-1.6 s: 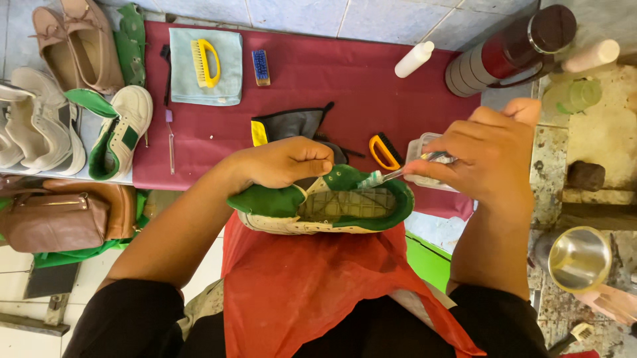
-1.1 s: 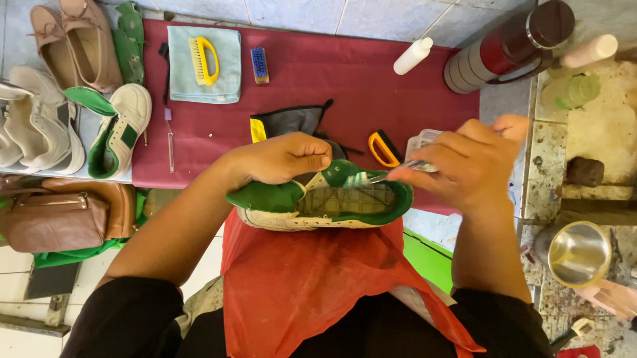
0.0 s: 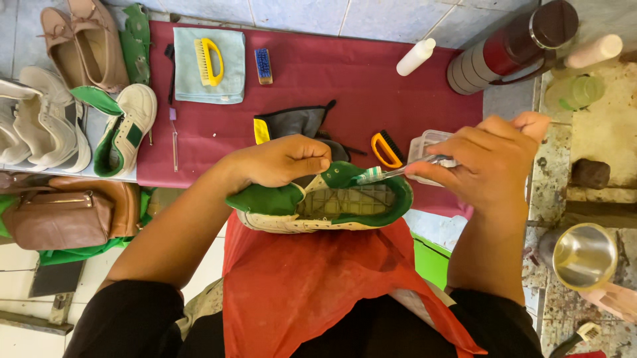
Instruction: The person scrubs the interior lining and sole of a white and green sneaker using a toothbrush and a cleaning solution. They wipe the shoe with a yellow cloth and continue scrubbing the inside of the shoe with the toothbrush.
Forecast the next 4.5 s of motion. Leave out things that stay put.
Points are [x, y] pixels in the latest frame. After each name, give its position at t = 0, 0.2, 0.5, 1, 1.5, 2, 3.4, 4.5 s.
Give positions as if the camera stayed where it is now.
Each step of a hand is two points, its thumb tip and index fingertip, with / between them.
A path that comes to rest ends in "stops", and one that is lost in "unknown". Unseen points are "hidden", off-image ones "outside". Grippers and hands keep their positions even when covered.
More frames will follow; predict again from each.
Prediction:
toothbrush with green and white bristles: [398, 171] [368, 184] [384, 178] [368, 180] [376, 176] [415, 143] [353, 168] [367, 157]
right hand: [402, 174]/[436, 160] [357, 190]/[386, 174] [380, 181]/[419, 170] [361, 183]/[393, 170] [372, 169]/[404, 161] [418, 143]/[435, 135] [349, 171]/[374, 154] [364, 160]/[395, 146]

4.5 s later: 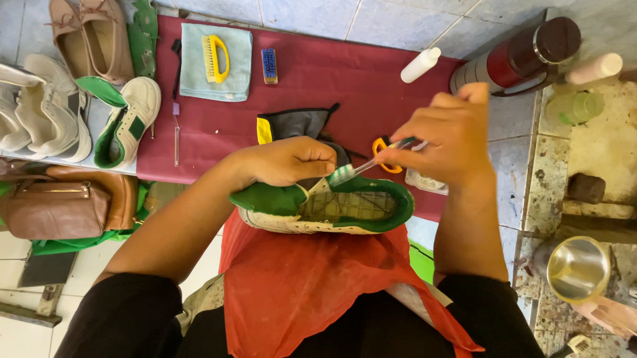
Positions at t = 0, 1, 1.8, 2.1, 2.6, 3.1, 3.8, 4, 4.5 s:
white and green sneaker: [321, 206] [321, 195] [306, 168] [308, 160] [319, 166] [319, 172] [316, 173] [307, 175] [312, 171]
toothbrush with green and white bristles: [373, 161] [450, 129] [374, 131] [377, 125] [424, 106] [429, 117] [421, 119] [442, 138] [446, 188]
left hand: [336, 174]/[316, 183] [325, 160]/[308, 175] [308, 189]/[313, 155] [307, 154]/[312, 148] [326, 151]/[331, 143] [319, 145]/[316, 136] [318, 151]/[325, 146] [305, 150]/[313, 148] [313, 146]/[316, 152]
right hand: [370, 163]/[401, 151] [464, 126]/[450, 127] [347, 133]/[359, 148] [366, 122]/[352, 141] [372, 140]/[399, 135] [377, 157]/[401, 146] [391, 150]/[398, 148] [431, 150]/[420, 162] [443, 203]/[456, 192]

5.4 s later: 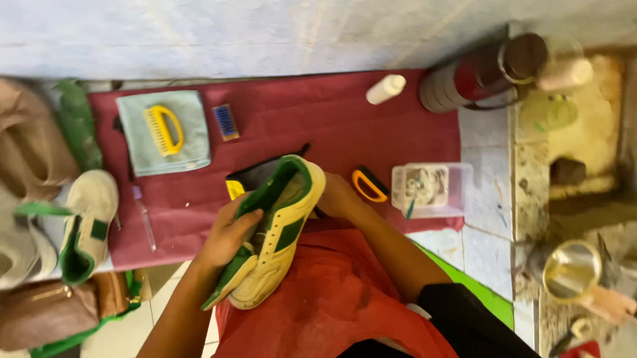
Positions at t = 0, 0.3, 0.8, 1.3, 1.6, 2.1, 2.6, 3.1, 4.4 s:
white and green sneaker: [274, 231] [277, 226] [286, 230] [285, 237] [294, 235] [297, 243] [297, 247] [294, 250] [279, 249]
toothbrush with green and white bristles: [414, 197] [414, 197] [420, 190] [421, 197] [426, 209] [421, 209] [419, 210] [415, 220] [432, 200]
left hand: [262, 218]/[268, 207] [268, 218]/[277, 206] [278, 221]/[287, 211] [276, 227]/[285, 216] [283, 225]/[291, 214] [291, 230]/[299, 222] [294, 235]/[300, 230] [285, 236]/[294, 223] [267, 238]/[274, 222]
right hand: [309, 194]/[307, 182] [385, 182]/[392, 182] [408, 205]/[416, 199] [418, 205]/[415, 201] [432, 223]/[431, 222] [424, 225]/[426, 225] [424, 225]/[421, 223] [419, 232]/[414, 228] [433, 218]/[424, 213]

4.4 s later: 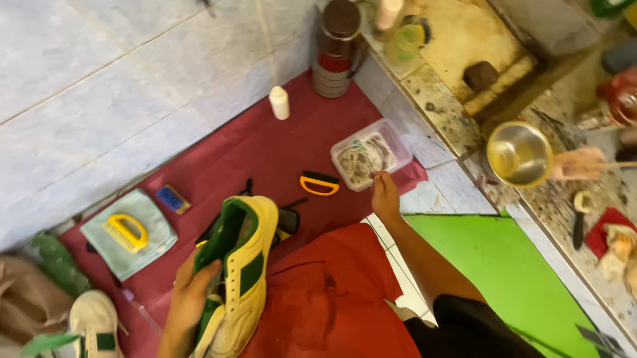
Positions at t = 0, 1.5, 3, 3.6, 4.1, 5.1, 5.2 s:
white and green sneaker: [236, 273] [260, 294] [263, 293] [267, 296] [266, 295] [259, 299] [263, 292]
toothbrush with green and white bristles: [370, 167] [249, 237] [257, 219] [256, 225] [248, 232] [254, 233] [253, 208]
left hand: [218, 268]/[222, 253] [245, 250]/[264, 267] [244, 252]/[267, 263] [249, 254]/[261, 276] [246, 254]/[264, 273] [245, 257]/[258, 278] [245, 253]/[263, 268]
right hand: [378, 181]/[371, 181] [242, 255]/[264, 208] [248, 238]/[266, 189] [250, 247]/[261, 202] [242, 252]/[251, 208] [246, 254]/[276, 206] [244, 232]/[280, 181]

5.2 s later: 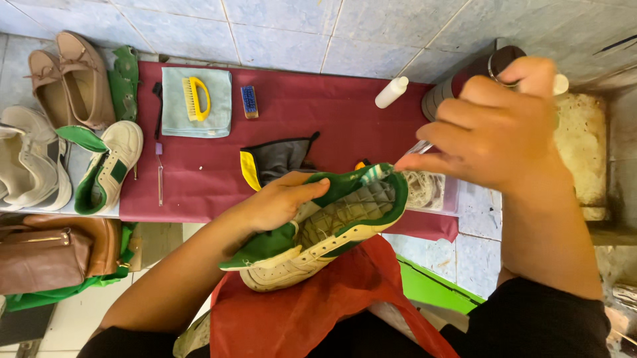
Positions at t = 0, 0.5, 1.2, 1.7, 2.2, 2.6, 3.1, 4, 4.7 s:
white and green sneaker: [318, 227] [321, 230] [323, 231] [321, 233] [322, 235] [304, 178] [324, 177] [311, 221] [298, 190]
toothbrush with green and white bristles: [410, 154] [411, 156] [385, 174] [371, 179] [368, 180] [428, 112] [378, 122] [427, 167] [439, 195]
left hand: [329, 186]/[328, 208] [333, 188]/[333, 210] [337, 192]/[332, 214] [335, 191]/[323, 214] [334, 191]/[320, 214] [280, 146]/[292, 142] [294, 160]/[270, 127] [299, 105]/[333, 132] [281, 90]/[305, 121]
right hand: [394, 167]/[446, 150] [392, 170]/[446, 150] [368, 189]/[419, 165] [352, 196]/[402, 171] [350, 198]/[389, 166] [466, 120]/[410, 133] [329, 179]/[355, 155] [435, 177]/[412, 183] [434, 210]/[437, 199]

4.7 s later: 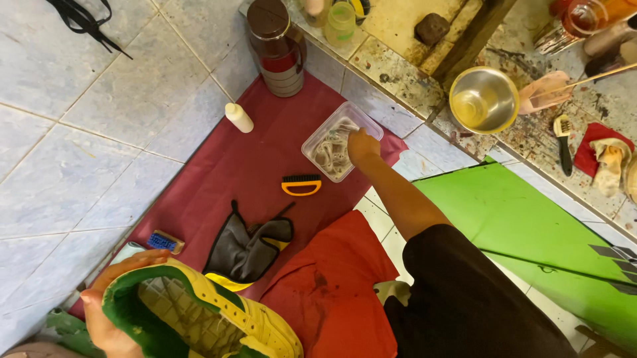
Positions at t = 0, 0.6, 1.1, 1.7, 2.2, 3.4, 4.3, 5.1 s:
white and green sneaker: [204, 318] [212, 319] [215, 326] [215, 317] [217, 314] [224, 315] [225, 324] [238, 316]
toothbrush with green and white bristles: [350, 139] [343, 149] [344, 146] [349, 141] [343, 147] [360, 164] stops
left hand: [83, 301]/[152, 269] [93, 293]/[156, 265] [95, 295]/[161, 267] [97, 292]/[158, 266] [101, 284]/[166, 259] [114, 276]/[175, 254] [114, 283]/[176, 260] [131, 257]/[189, 237]
right hand: [360, 153]/[354, 142] [356, 166]/[349, 149] [359, 159]/[351, 156] [363, 150]/[362, 142] [356, 162]/[349, 158] [371, 171]/[370, 170] [366, 168]/[365, 169] [365, 166]/[364, 161]

